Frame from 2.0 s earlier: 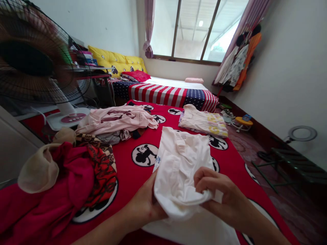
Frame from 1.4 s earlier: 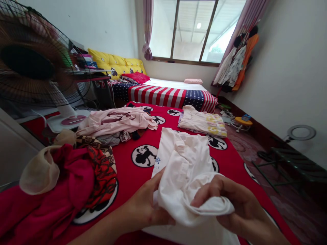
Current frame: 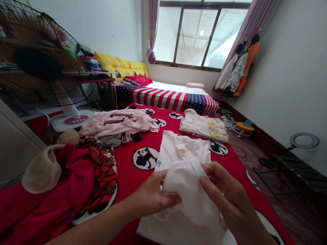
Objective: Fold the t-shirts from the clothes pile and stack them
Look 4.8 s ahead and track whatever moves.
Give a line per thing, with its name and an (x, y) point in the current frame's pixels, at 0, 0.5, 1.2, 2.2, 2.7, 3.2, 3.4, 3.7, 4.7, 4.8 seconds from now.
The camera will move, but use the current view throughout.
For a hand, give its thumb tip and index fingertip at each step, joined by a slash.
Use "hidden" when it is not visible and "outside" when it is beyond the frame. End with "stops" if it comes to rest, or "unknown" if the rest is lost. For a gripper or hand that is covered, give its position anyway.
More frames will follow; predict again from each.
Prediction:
white t-shirt with blue logo: (185, 187) (185, 187) (180, 184) (179, 187) (182, 193) (185, 192) (191, 184) (196, 182) (205, 184) (208, 184)
left hand: (181, 201)/(184, 187) (174, 213)/(185, 213) (159, 206)/(176, 175) (171, 224)/(178, 185) unknown
right hand: (202, 178)/(199, 176) (195, 163)/(197, 169) (180, 145)/(180, 144) (188, 150)/(187, 148) (176, 142)/(177, 140) (229, 197)/(223, 183) (224, 181)/(221, 181) (229, 168)/(226, 166) (224, 233)/(232, 226) (222, 236)/(224, 219)

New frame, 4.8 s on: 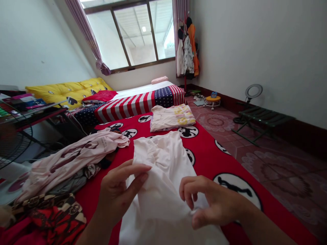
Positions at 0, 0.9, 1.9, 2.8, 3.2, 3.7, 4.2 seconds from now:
white t-shirt with blue logo: (163, 187) (163, 188) (153, 187) (160, 187) (162, 191) stops
left hand: (147, 175)/(148, 168) (141, 171)/(136, 166) (130, 166)/(129, 165) (139, 163)/(139, 159) (172, 163)/(173, 149) (177, 156)/(173, 153) (160, 144)/(159, 139)
right hand: (194, 230)/(192, 210) (186, 159)/(191, 150) (154, 164)/(152, 164) (187, 147)/(188, 145) (190, 161)/(190, 156) (186, 153)/(183, 146) (179, 153)/(176, 154)

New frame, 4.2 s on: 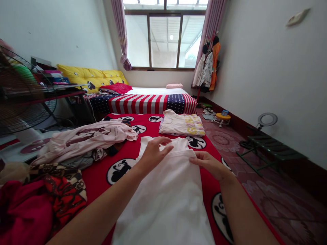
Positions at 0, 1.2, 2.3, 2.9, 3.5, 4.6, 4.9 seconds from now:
white t-shirt with blue logo: (166, 191) (162, 189) (164, 186) (165, 184) (165, 185) (165, 182) (166, 181)
left hand: (172, 146)/(171, 142) (140, 182)/(142, 177) (135, 149)/(145, 151) (141, 144)/(145, 144) (144, 152)/(144, 141) (145, 149)/(147, 141) (145, 149)/(148, 142)
right hand: (189, 160)/(183, 160) (188, 190)/(181, 182) (185, 148)/(182, 149) (186, 144)/(187, 145) (189, 162)/(188, 159) (180, 154)/(178, 155) (192, 142)/(191, 142)

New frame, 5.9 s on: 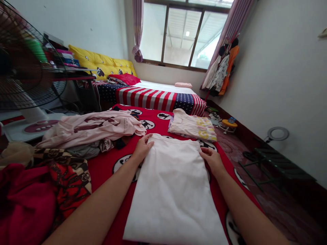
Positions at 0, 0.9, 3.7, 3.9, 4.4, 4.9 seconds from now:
white t-shirt with blue logo: (174, 187) (174, 190) (187, 166) (184, 168) (186, 169) (184, 171)
left hand: (154, 142)/(153, 134) (178, 156)/(179, 149) (137, 133)/(140, 133) (147, 140)/(146, 138) (157, 156)/(157, 145) (152, 148)/(153, 145)
right hand: (199, 151)/(201, 148) (181, 153)/(182, 143) (225, 168)/(225, 169) (220, 177)/(224, 167) (158, 196)/(154, 183) (153, 205)/(152, 199)

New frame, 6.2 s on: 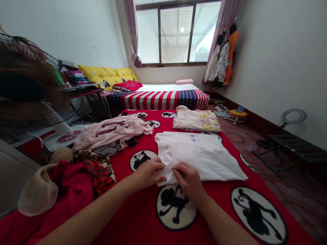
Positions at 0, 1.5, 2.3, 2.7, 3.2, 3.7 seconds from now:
white t-shirt with blue logo: (197, 158) (189, 159) (187, 160) (185, 160) (189, 159) (194, 159)
left hand: (167, 179)/(164, 176) (186, 161)/(185, 147) (187, 166)/(186, 147) (173, 140)/(174, 137) (182, 155)/(178, 141) (183, 155)/(178, 141)
right hand: (174, 171)/(172, 173) (230, 158)/(234, 151) (184, 135)/(181, 134) (182, 131)/(183, 131) (190, 137)/(189, 132) (218, 148)/(227, 149)

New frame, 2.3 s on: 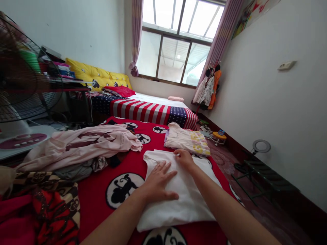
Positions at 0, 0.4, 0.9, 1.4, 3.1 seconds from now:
white t-shirt with blue logo: (178, 189) (175, 188) (180, 187) (185, 186) (187, 138)
left hand: (179, 199)/(178, 173) (165, 163)/(166, 158) (174, 183)/(169, 163) (174, 183)/(169, 164) (151, 154)/(149, 152)
right hand: (176, 157)/(173, 155) (175, 151)/(175, 152) (182, 159)/(181, 153) (209, 174)/(217, 177) (204, 136)/(205, 136)

